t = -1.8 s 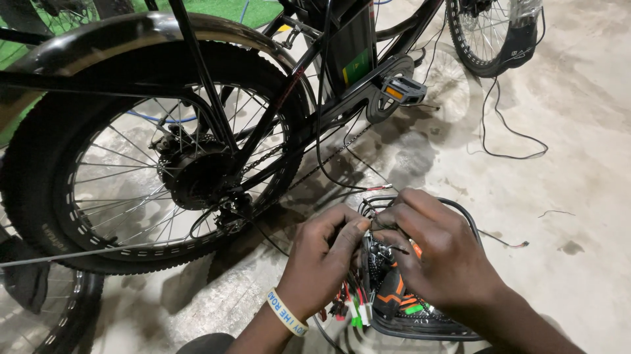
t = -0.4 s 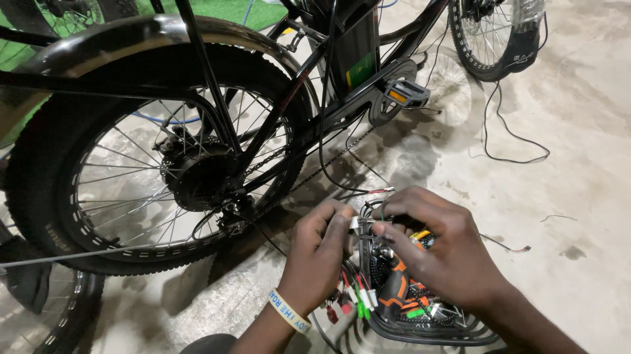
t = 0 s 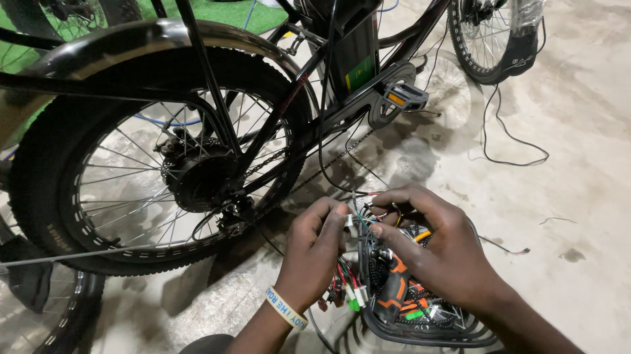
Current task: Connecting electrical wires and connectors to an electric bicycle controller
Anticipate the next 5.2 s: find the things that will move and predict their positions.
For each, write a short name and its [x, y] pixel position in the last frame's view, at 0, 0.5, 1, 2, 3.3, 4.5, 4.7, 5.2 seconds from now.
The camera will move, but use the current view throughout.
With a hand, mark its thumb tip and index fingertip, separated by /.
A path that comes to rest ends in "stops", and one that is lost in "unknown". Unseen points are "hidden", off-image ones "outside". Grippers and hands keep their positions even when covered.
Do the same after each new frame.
grey controller with wire harness: [343, 277] [340, 270] [347, 269] [338, 270] [331, 267] [334, 271] [338, 274] [333, 273]
motor cable with blue, green and yellow wires: [373, 220] [376, 211] [383, 205] [394, 211] [389, 196] [393, 204] [392, 212] [387, 215]
left hand: [342, 211]/[354, 224] [326, 197]/[341, 209] [322, 197]/[342, 205] [337, 204]/[352, 214] [319, 197]/[334, 206] [330, 201]/[340, 213] [337, 203]/[352, 216] [327, 198]/[342, 209]
right hand: [378, 236]/[373, 204] [377, 233]/[369, 198] [382, 226]/[382, 208] [399, 233]/[404, 213] [393, 208]/[388, 183] [381, 226]/[383, 203] [381, 233]/[372, 214] [373, 240]/[377, 232]

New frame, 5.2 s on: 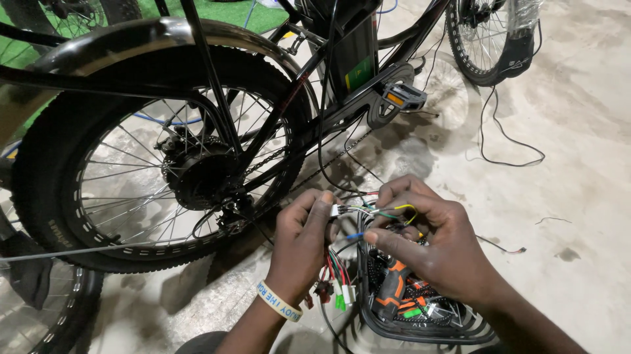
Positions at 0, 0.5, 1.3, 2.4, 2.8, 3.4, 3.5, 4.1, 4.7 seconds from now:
motor cable with blue, green and yellow wires: [386, 216] [395, 204] [396, 203] [393, 207] [399, 204] [398, 214] [400, 212] [405, 199] [401, 193]
left hand: [328, 199]/[342, 210] [340, 205]/[352, 214] [345, 207]/[353, 214] [337, 203]/[346, 215] [345, 206]/[351, 215] [340, 204]/[355, 209] [344, 205]/[356, 213] [334, 205]/[344, 215] [342, 214]/[353, 227]
right hand: [372, 240]/[377, 233] [385, 224]/[384, 217] [382, 222]/[395, 222] [380, 227]/[389, 228] [391, 217]/[395, 220] [387, 235]/[400, 214] [388, 232]/[394, 214] [393, 210]/[381, 193] [402, 207]/[392, 186]

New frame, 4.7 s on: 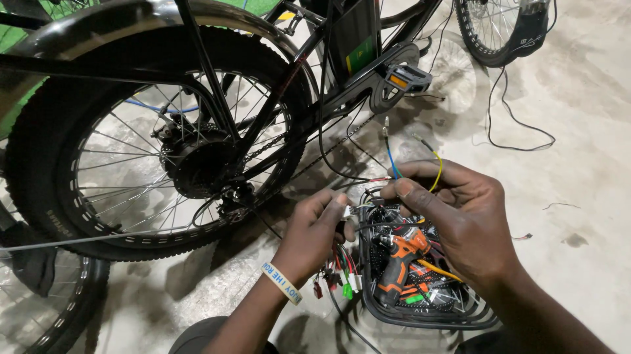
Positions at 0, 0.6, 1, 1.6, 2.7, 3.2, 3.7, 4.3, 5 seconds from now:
grey controller with wire harness: [339, 264] [374, 257] [353, 234] [382, 265] [366, 240] [398, 241] [382, 225] [369, 242] [372, 218]
motor cable with blue, green and yellow wires: [404, 177] [433, 158] [436, 156] [451, 151] [407, 179] [425, 174] [439, 170] [433, 172] [434, 174]
left hand: [342, 199]/[353, 212] [355, 236]/[358, 229] [392, 281]/[422, 255] [374, 239]/[380, 215] [339, 186]/[336, 157] [347, 224]/[354, 207] [358, 232]/[365, 209] [329, 183]/[328, 194] [314, 203]/[334, 181]
right hand: [405, 192]/[395, 170] [417, 173]/[426, 154] [421, 170]/[431, 152] [432, 168]/[424, 138] [385, 195]/[381, 189] [395, 182]/[395, 180] [408, 174]/[405, 171] [401, 179]/[399, 175] [404, 180]/[403, 182]

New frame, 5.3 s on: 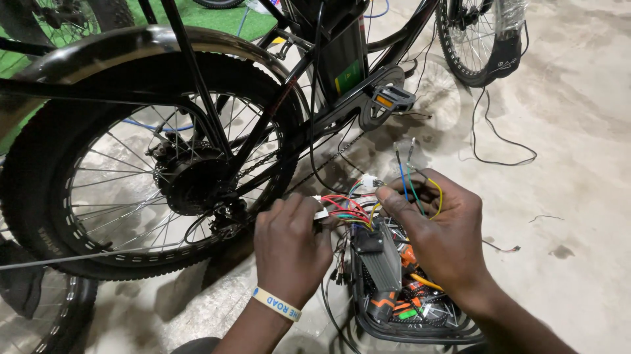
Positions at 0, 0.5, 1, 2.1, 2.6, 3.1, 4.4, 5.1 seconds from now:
grey controller with wire harness: [375, 251] [364, 235] [354, 249] [337, 252] [342, 272] [368, 273] [347, 268] [367, 257]
motor cable with blue, green and yellow wires: [414, 191] [411, 191] [403, 200] [372, 228] [375, 228] [393, 209] [389, 207] [386, 201]
left hand: [323, 231]/[319, 211] [342, 234]/[334, 214] [336, 227]/[346, 221] [346, 220]/[343, 231] [358, 235]/[352, 227] [350, 228]/[344, 206] [331, 226]/[328, 233] [335, 217]/[346, 212]
right hand: [384, 196]/[384, 198] [383, 197]/[383, 195] [377, 207]/[376, 207] [361, 245]/[361, 244] [369, 252]/[372, 251] [368, 219]/[365, 225] [356, 228]/[358, 197] [369, 208]/[364, 209]

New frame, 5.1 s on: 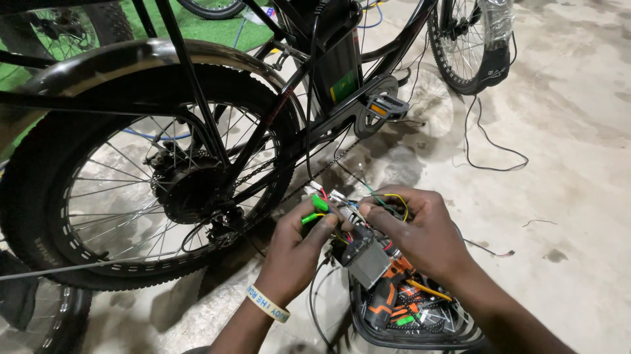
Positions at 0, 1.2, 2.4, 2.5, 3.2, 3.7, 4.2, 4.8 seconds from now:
grey controller with wire harness: [365, 260] [327, 271] [335, 251] [336, 252] [343, 262] [323, 263] [316, 248] [324, 251]
motor cable with blue, green and yellow wires: [383, 205] [398, 209] [387, 227] [384, 232] [377, 256] [398, 207] [395, 200] [393, 234]
left hand: [333, 220]/[344, 216] [345, 231]/[350, 217] [339, 243]/[346, 228] [337, 240]/[346, 224] [349, 254]/[367, 248] [310, 204]/[328, 208] [300, 210]/[328, 219] [331, 225]/[344, 218]
right hand: [366, 211]/[361, 212] [373, 212]/[369, 209] [374, 240]/[368, 226] [370, 240]/[371, 232] [374, 255]/[369, 242] [379, 222]/[379, 214] [400, 194]/[377, 169] [372, 231]/[368, 225]

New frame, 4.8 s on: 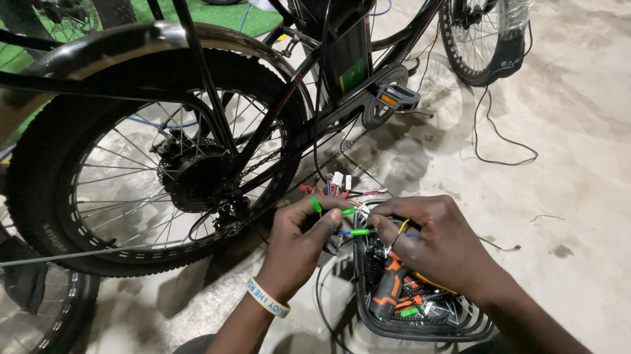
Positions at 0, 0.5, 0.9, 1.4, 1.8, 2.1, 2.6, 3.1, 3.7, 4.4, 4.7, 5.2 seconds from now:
grey controller with wire harness: [329, 244] [332, 245] [337, 249] [339, 255] [344, 263] [345, 264] [335, 246] [338, 256] [344, 263] [352, 269] [350, 270] [351, 285]
motor cable with blue, green and yellow wires: [400, 228] [402, 234] [395, 234] [385, 238] [382, 246] [383, 243] [393, 208] [397, 223] [380, 241] [382, 247] [390, 242] [379, 271]
left hand: [337, 218]/[350, 211] [337, 219]/[351, 215] [343, 233]/[353, 231] [353, 236]/[355, 234] [353, 242]/[357, 241] [356, 237]/[359, 236] [330, 212]/[348, 205] [347, 227]/[363, 223] [349, 240]/[355, 234] [357, 249]/[354, 251] [357, 248]/[363, 244] [361, 267]/[375, 256]
right hand: [380, 225]/[374, 218] [382, 230]/[382, 225] [380, 236]/[381, 230] [373, 236]/[370, 233] [373, 245]/[371, 246] [373, 237]/[372, 242] [388, 211]/[376, 207] [403, 198]/[381, 183] [377, 232]/[373, 229] [376, 241]/[378, 243] [375, 237]/[374, 233] [395, 270]/[373, 258]

